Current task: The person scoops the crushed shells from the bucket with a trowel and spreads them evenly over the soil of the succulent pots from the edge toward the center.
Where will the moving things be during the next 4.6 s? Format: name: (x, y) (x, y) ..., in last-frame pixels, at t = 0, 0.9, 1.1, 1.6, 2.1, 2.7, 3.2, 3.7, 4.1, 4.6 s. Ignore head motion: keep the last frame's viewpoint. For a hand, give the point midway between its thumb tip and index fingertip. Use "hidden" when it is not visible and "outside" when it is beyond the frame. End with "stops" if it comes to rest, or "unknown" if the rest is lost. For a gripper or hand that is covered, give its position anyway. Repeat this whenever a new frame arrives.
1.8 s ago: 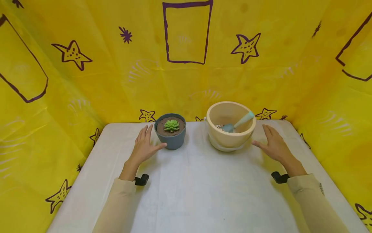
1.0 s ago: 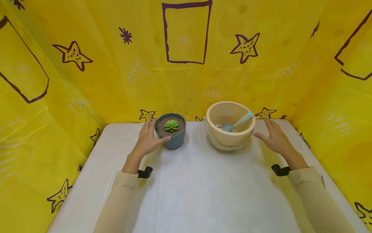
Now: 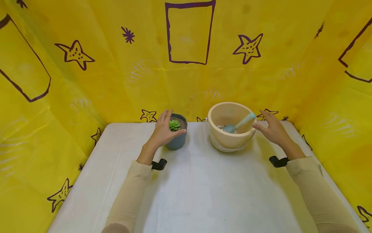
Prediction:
light blue trowel: (241, 123) (241, 123) (241, 123) (241, 123) (241, 123) (240, 123) (240, 123) (240, 123) (236, 121) (234, 119)
left hand: (177, 119) (196, 114) (199, 114) (207, 117) (212, 119) stops
right hand: (256, 117) (252, 111) (252, 111) (251, 112) (251, 113) (251, 113) (251, 114) (249, 114) (243, 112) (237, 109)

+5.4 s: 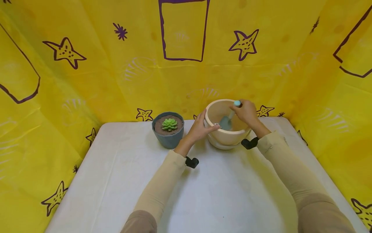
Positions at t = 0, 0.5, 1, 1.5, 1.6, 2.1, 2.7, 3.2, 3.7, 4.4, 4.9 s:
light blue trowel: (231, 116) (234, 115) (226, 115) (223, 115) (223, 115) (221, 114) (226, 117) stops
right hand: (233, 107) (233, 112) (227, 109) (221, 111) (220, 111) (220, 109) (226, 112) (226, 113) (225, 113) (220, 111) (221, 109)

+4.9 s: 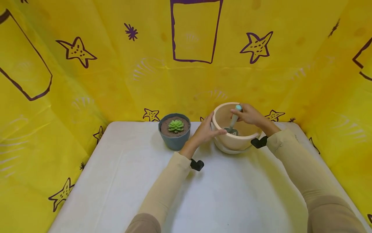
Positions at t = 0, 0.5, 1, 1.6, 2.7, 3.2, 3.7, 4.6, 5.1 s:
light blue trowel: (234, 120) (232, 121) (234, 120) (235, 121) (236, 120) (239, 119) (240, 119) (243, 118) (245, 115)
scoop of crushed shells: hidden hidden hidden hidden (227, 129) (227, 128) (227, 127) (227, 124) (229, 119)
right hand: (230, 112) (230, 110) (233, 110) (235, 110) (241, 108) (245, 105) (245, 107) (253, 106) (260, 104)

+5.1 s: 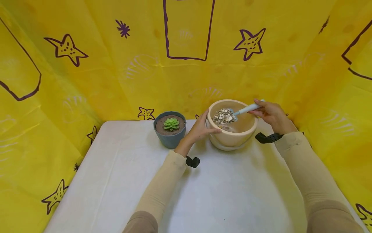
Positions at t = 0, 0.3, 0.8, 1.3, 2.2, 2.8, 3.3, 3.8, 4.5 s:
light blue trowel: (239, 112) (243, 111) (245, 112) (247, 111) (246, 109) (246, 109) (245, 107) (242, 106) (237, 104)
scoop of crushed shells: (224, 116) (227, 116) (229, 115) (231, 114) (230, 112) (230, 111) (229, 110) (225, 108) (220, 106)
left hand: (213, 118) (214, 118) (213, 118) (213, 118) (211, 119) (209, 118) (203, 117) (197, 117) (185, 116)
right hand: (254, 100) (259, 100) (262, 101) (264, 100) (264, 98) (264, 98) (264, 96) (261, 95) (255, 92)

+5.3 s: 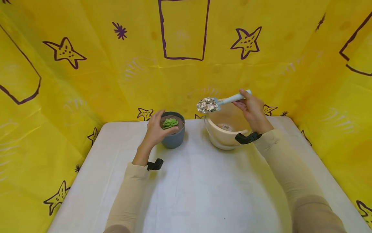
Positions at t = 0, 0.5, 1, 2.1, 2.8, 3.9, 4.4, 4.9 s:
light blue trowel: (224, 101) (217, 103) (210, 105) (196, 109) (189, 110) (185, 112) stops
scoop of crushed shells: (208, 105) (201, 106) (194, 109) (181, 113) (174, 115) (171, 118) stops
left hand: (169, 118) (163, 121) (159, 123) (158, 126) (159, 126) unknown
right hand: (239, 89) (231, 90) (225, 93) (208, 97) (201, 99) (195, 99) stops

